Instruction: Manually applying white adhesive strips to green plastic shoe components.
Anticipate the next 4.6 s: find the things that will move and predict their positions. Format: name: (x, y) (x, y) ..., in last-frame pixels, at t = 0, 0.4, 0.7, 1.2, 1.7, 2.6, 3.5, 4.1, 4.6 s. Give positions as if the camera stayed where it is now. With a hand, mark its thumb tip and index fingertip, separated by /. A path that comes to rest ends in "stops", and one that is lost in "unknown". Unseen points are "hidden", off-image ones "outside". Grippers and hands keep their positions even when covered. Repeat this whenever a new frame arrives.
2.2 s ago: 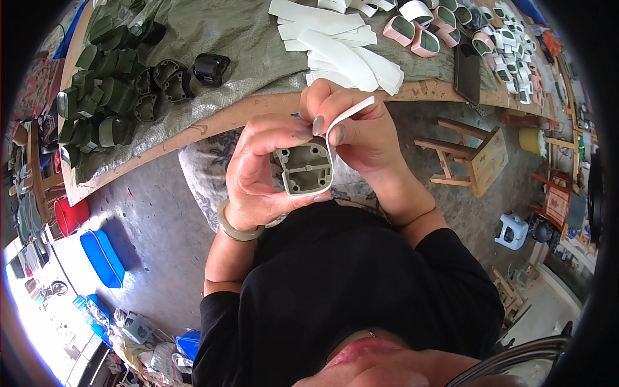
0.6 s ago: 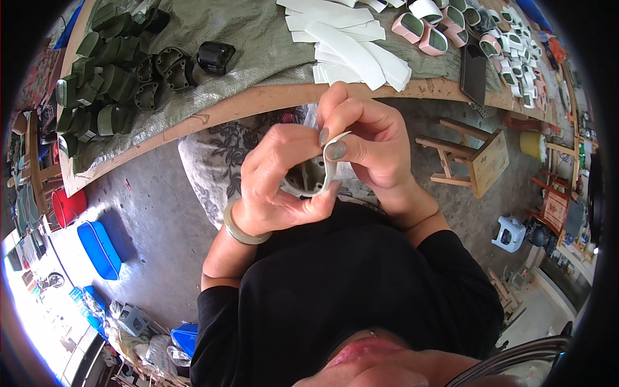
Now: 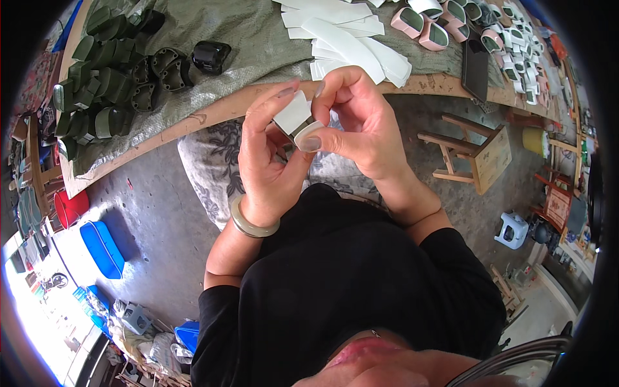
green plastic shoe heel: (296, 130) (299, 132) (296, 121) (305, 139) hidden hidden hidden hidden hidden
white adhesive strip: (295, 116) (301, 125) (295, 113) (304, 133) hidden hidden hidden hidden hidden
white adhesive strip: (346, 46) (346, 46) (346, 46) (346, 46) (346, 46) (372, 50) (352, 167) (404, 93) (360, 73)
left hand: (320, 135)/(291, 92) (315, 136)/(301, 100) (308, 145)/(295, 95) (294, 146)/(298, 119) (281, 45)/(278, 23) (409, 4)/outside (324, 93)/(346, 94) (260, 5)/outside outside
right hand: (307, 144)/(320, 92) (304, 148)/(314, 99) (302, 134)/(311, 95) (312, 143)/(317, 114) (356, 54)/(365, 33) (348, 65)/(354, 58) (350, 138)/(354, 148) (347, 98)/(331, 98) (309, 89)/(304, 75)

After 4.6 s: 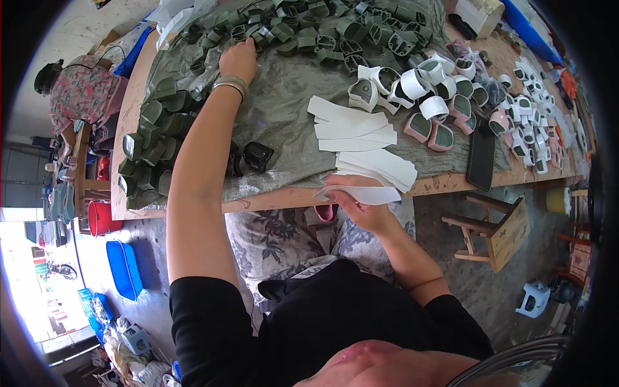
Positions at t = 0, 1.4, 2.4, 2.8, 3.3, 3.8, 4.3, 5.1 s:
green plastic shoe heel: hidden (306, 201) (312, 209) (332, 224) (326, 230) (315, 234) (311, 220) (325, 246)
white adhesive strip: (362, 194) (348, 205) (364, 211) (351, 211) (360, 208) (363, 210) (374, 223) (344, 229)
left hand: (253, 57)/(247, 44) (272, 197)/(317, 184) (331, 218)/(309, 181) (343, 239)/(321, 199) (339, 247)/(321, 204) (325, 254)/(308, 194) (321, 242)/(292, 198) (340, 272)/(323, 226)
right hand: (331, 195)/(327, 184) (333, 203)/(329, 190) (344, 215)/(340, 200) (360, 207)/(351, 200) (355, 209)/(344, 205) (338, 224)/(329, 220) (327, 229)/(330, 216) (351, 227)/(340, 216)

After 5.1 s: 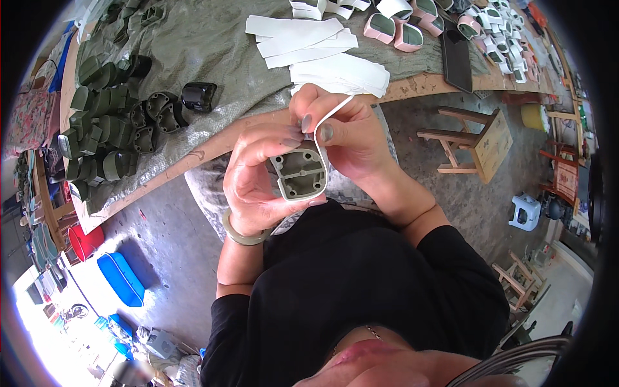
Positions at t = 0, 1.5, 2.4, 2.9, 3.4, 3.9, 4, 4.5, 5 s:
green plastic shoe heel: (300, 172) (290, 164) (289, 148) (290, 147) hidden hidden hidden hidden hidden
white adhesive strip: (320, 131) (303, 157) (290, 143) (288, 140) hidden hidden hidden hidden hidden
left hand: (327, 202)/(292, 147) (317, 172)/(302, 144) (306, 155)/(281, 125) (288, 158)/(277, 132) (279, 122)/(262, 91) (286, 109)/(285, 97) (294, 106)/(294, 93) (321, 105)/(319, 86) (317, 105)/(316, 91)
right hand: (327, 136)/(309, 127) (303, 158)/(301, 150) (295, 164)/(304, 130) (301, 149)/(305, 131) outside (360, 42)/(362, 29) (347, 68)/(348, 53) (352, 78)/(349, 65) (347, 77)/(344, 68)

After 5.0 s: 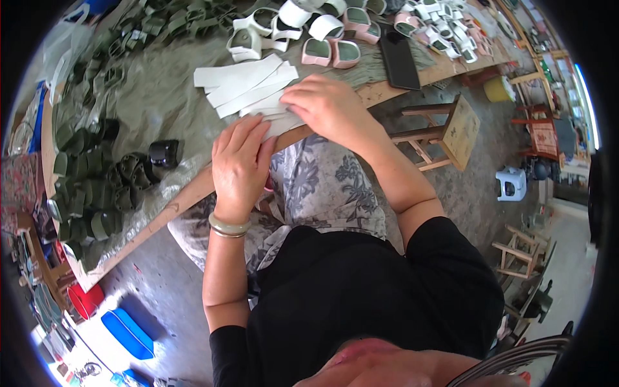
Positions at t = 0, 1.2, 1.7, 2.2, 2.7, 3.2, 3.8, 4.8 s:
bunch of black shoe heels: (137, 169) (137, 169) (137, 169) (133, 173) (132, 180) (139, 184) (145, 174) hidden
right hand: (294, 107)/(290, 100) (210, 166)/(170, 125) (164, 198)/(114, 185) (148, 196)/(126, 182) (146, 203)/(128, 205) (140, 206)/(128, 188) (155, 189)/(142, 181) unknown

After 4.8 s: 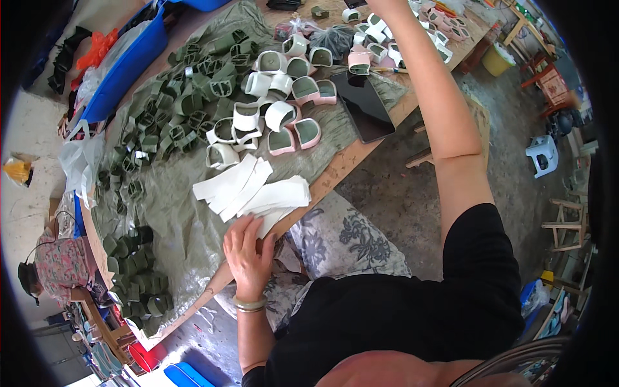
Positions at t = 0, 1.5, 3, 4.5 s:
clear bag of dark pieces: (336, 41) (336, 41) (172, 162) (178, 246)
clear bag of pink pieces: (293, 30) (293, 30) (169, 186) (168, 272)
left hand: (268, 237)/(258, 222) (274, 246)/(261, 228) (158, 236)/(134, 222) (150, 273)/(144, 263)
right hand: outside (311, 25)/(305, 20) (139, 69)/(131, 76) (158, 243)/(156, 243)

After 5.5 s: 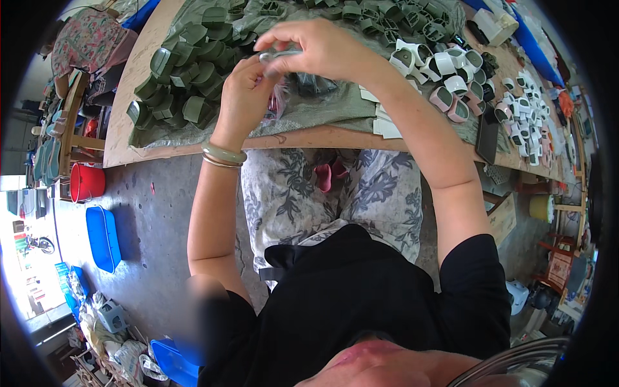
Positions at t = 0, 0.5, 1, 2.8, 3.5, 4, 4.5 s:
clear bag of dark pieces: (315, 83) (315, 83) (315, 83) (324, 67) (313, 67) (287, 38) (96, 93)
clear bag of pink pieces: (276, 96) (270, 100) (295, 94) (281, 119) (281, 119) (257, 86) (94, 129)
left hand: (278, 70)/(280, 66) (268, 76)/(272, 74) (271, 89)/(279, 82) (319, 66)/(294, 52) (309, 52)/(292, 47) (257, 12)/(248, 13) (76, 91)/(79, 78)
right hand: (273, 63)/(266, 53) (311, 84)/(304, 82) (280, 70)/(267, 59) (351, 95)/(342, 91) (340, 108)/(331, 103) (338, 113)/(330, 108) (341, 113)/(332, 108)

